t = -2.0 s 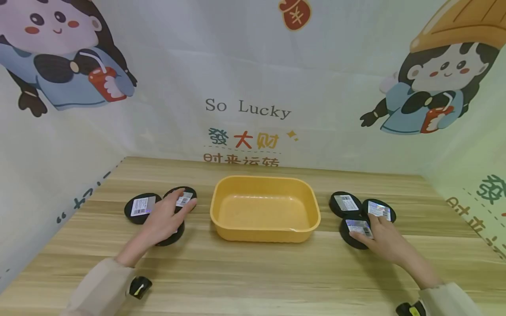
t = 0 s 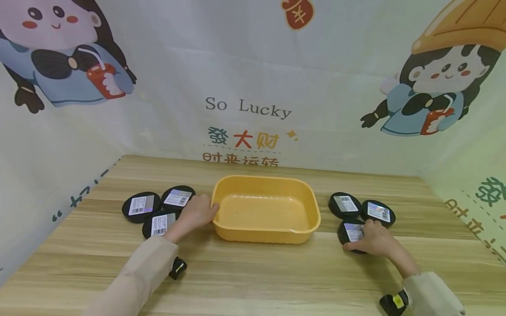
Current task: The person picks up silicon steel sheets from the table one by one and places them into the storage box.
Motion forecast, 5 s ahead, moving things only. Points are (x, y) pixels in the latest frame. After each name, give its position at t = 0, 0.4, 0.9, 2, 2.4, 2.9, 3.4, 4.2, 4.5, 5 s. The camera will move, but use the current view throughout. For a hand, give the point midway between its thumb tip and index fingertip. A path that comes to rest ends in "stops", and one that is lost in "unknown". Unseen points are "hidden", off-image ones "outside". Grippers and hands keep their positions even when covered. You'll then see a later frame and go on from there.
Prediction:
round black disc with barcode label: (354, 234) (353, 234) (351, 219) (310, 202) (299, 202) (290, 206) (287, 209) (286, 214) stops
right hand: (343, 233) (343, 232) (340, 217) (302, 200) (292, 198) (282, 203) (278, 209) (275, 219) stops

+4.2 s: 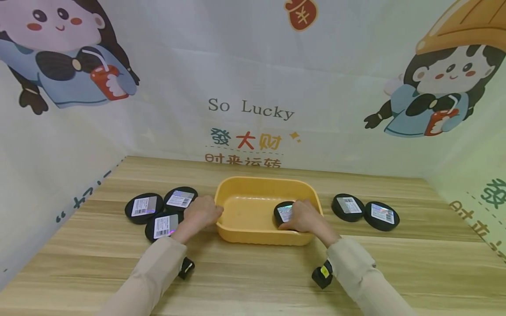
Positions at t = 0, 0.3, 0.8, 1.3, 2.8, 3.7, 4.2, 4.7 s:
right hand: (278, 220) (279, 221) (278, 218) (282, 200) (336, 194) (360, 201) (363, 210) (363, 215)

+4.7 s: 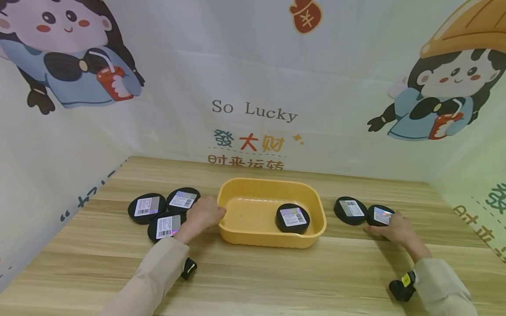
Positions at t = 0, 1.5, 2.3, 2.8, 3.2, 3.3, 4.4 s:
round black disc with barcode label: (383, 218) (385, 220) (390, 224) (390, 219) (384, 212) (383, 212) (341, 201)
right hand: (366, 218) (370, 222) (377, 225) (375, 221) (370, 213) (370, 212) (331, 200)

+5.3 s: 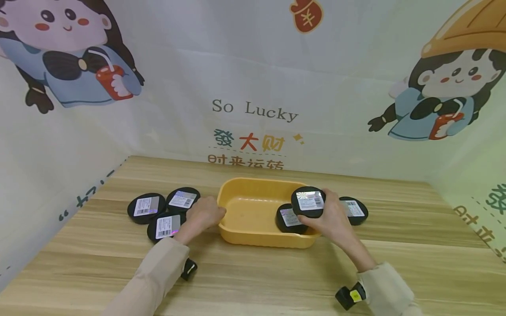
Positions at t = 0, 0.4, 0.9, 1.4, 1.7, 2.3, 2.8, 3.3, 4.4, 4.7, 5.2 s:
round black disc with barcode label: (309, 202) (301, 203) (296, 207) (294, 210) stops
right hand: (302, 199) (296, 200) (290, 205) (286, 209) (285, 209) (284, 210) (283, 211) (283, 211) (304, 191) (317, 188) (331, 190)

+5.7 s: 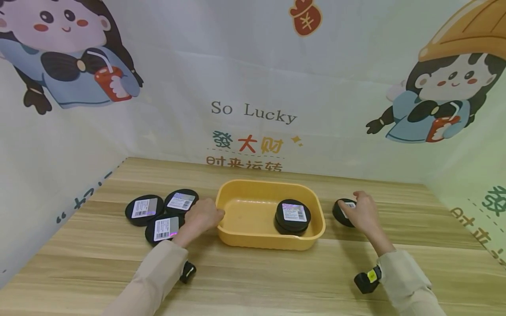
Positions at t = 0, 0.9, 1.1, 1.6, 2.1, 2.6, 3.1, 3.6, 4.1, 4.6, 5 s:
round black disc with barcode label: (347, 212) (348, 211) (348, 211) (347, 211) (348, 211) (348, 213) (350, 215) (349, 215) (344, 209) (337, 203) (329, 199)
right hand: (335, 195) (334, 207) (333, 210) (334, 211) (335, 212) (336, 214) (337, 217) (336, 216) (333, 209) (328, 201) (320, 197)

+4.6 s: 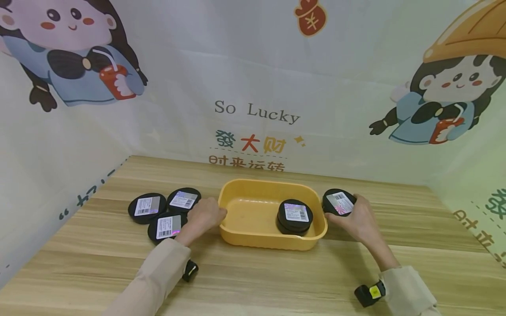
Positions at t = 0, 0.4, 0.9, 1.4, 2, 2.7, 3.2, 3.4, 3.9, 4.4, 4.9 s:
round black disc with barcode label: (340, 204) (332, 199) (316, 201) (304, 206) (299, 210) stops
right hand: (330, 202) (323, 197) (307, 199) (297, 203) (292, 206) (292, 205) (290, 205) (290, 205) (304, 200) (309, 215) (307, 217)

